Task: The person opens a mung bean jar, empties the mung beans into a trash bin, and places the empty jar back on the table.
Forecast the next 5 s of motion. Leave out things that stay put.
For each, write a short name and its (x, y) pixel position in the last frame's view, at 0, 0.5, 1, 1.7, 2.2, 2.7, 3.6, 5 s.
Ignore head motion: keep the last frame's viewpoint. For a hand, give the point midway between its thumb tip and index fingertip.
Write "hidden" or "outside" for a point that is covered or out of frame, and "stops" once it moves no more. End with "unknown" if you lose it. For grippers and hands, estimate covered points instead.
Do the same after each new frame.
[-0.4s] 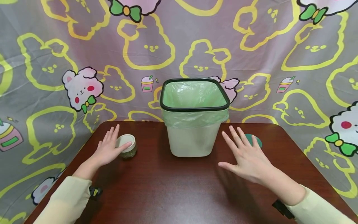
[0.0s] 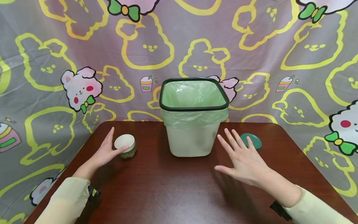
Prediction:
clear jar of mung beans: (126, 149) (126, 149) (127, 149) (127, 149) (130, 147) (139, 147) (158, 156) (177, 158)
white round jar lid: (124, 142) (124, 142) (125, 142) (125, 142) (129, 141) (138, 141) (159, 150) (183, 152)
left hand: (120, 136) (119, 144) (123, 146) (125, 147) (129, 146) (138, 147) (158, 156) (180, 161)

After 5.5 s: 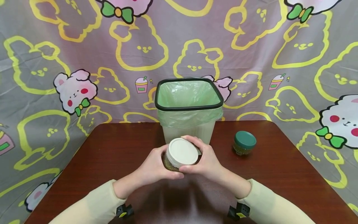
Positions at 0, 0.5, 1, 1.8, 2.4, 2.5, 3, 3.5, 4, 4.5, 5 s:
white round jar lid: (183, 152) (183, 151) (184, 152) (184, 147) (184, 147) (184, 147) (184, 149) (185, 151) (183, 144) (184, 146) (184, 147)
left hand: (182, 163) (183, 162) (185, 164) (184, 158) (184, 158) (184, 158) (184, 160) (185, 162) (183, 153) (185, 157) (185, 159)
right hand: (179, 153) (179, 152) (180, 153) (181, 149) (181, 148) (181, 148) (181, 149) (182, 151) (183, 144) (182, 147) (182, 146)

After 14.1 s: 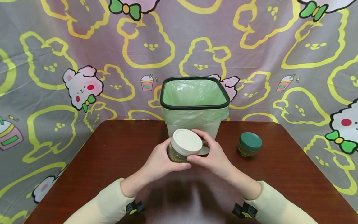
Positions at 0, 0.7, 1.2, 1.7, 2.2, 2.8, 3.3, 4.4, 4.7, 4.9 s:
clear jar of mung beans: (182, 149) (183, 151) (184, 151) (184, 154) (183, 152) (183, 153) (182, 154) (181, 154) (178, 154) (176, 153)
white round jar lid: (187, 141) (188, 142) (189, 143) (189, 146) (187, 143) (187, 144) (188, 146) (187, 144) (191, 142) (195, 143)
left hand: (187, 153) (187, 154) (187, 154) (188, 158) (186, 155) (187, 156) (187, 157) (186, 157) (183, 157) (181, 157)

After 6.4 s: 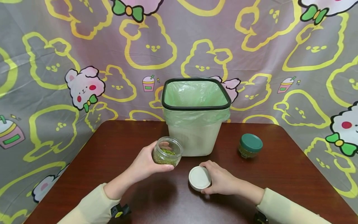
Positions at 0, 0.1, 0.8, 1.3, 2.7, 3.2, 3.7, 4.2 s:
clear jar of mung beans: (167, 153) (167, 153) (167, 153) (162, 149) (140, 102) (149, 85) (161, 70) (172, 64)
left hand: (172, 156) (172, 156) (171, 156) (167, 152) (145, 105) (153, 89) (162, 75) (173, 68)
right hand: (200, 180) (201, 180) (200, 170) (210, 129) (210, 111) stops

